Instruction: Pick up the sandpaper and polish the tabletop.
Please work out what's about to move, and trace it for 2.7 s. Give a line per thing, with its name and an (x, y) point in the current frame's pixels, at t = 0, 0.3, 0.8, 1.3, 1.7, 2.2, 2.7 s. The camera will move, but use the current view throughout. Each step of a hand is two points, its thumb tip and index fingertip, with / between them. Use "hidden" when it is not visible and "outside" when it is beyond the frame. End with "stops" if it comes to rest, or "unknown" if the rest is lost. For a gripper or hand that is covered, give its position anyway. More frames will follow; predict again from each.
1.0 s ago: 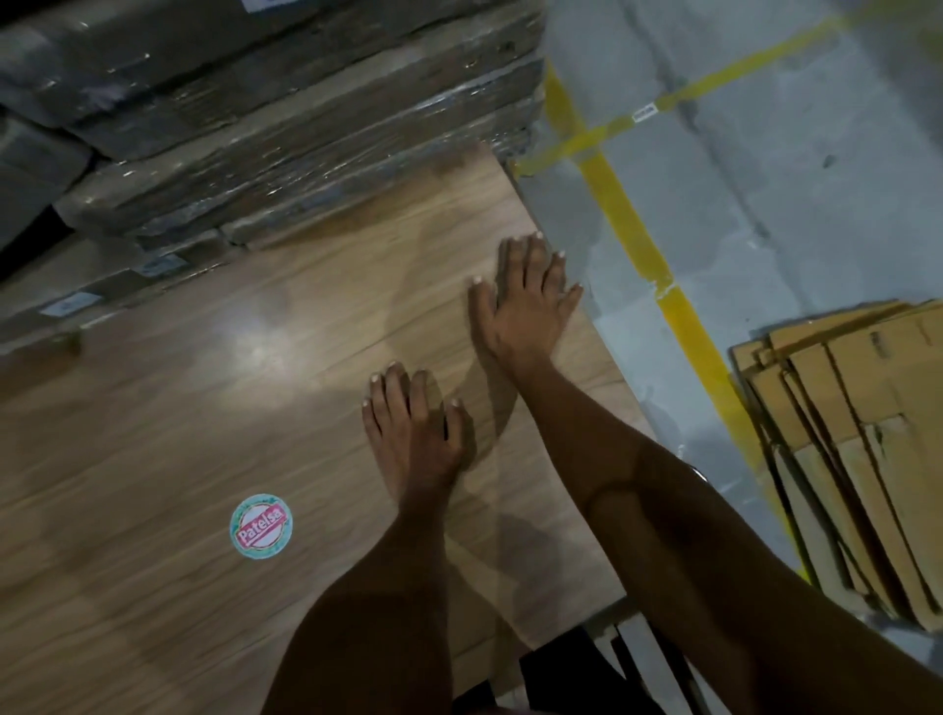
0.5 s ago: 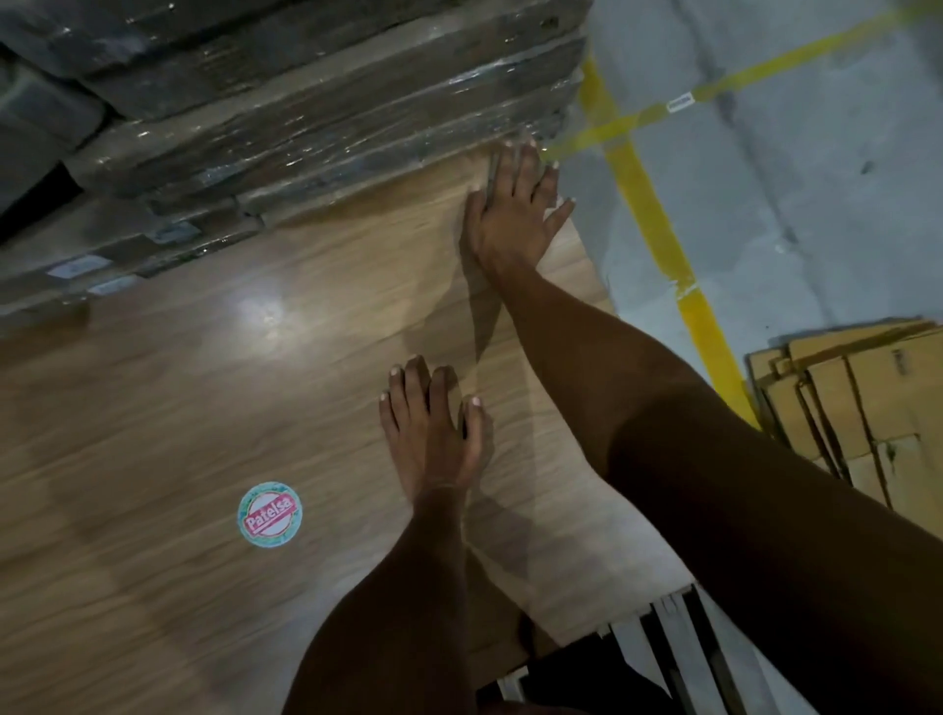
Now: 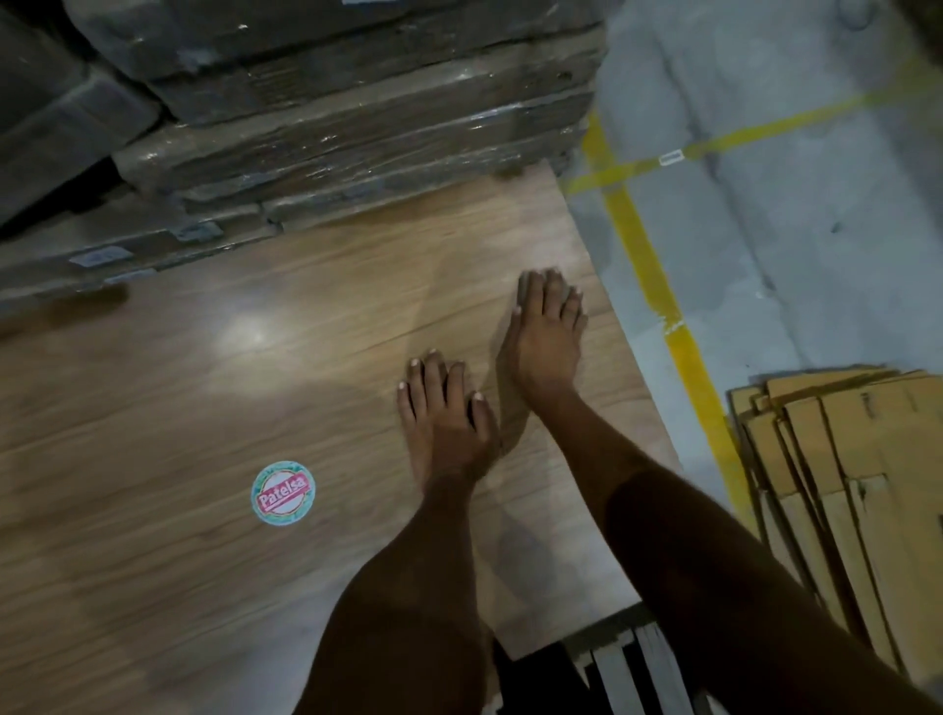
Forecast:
folded gray-brown sandpaper: (541, 299) (523, 413) (405, 601) (371, 642) outside outside outside
left hand: (475, 400)/(456, 368) (454, 409)/(456, 387) (361, 565)/(369, 537) (381, 680)/(347, 606) outside/(285, 707) outside outside
right hand: (521, 315)/(536, 284) (515, 427)/(528, 388) (383, 639)/(415, 561) (457, 626)/(454, 598) outside outside outside

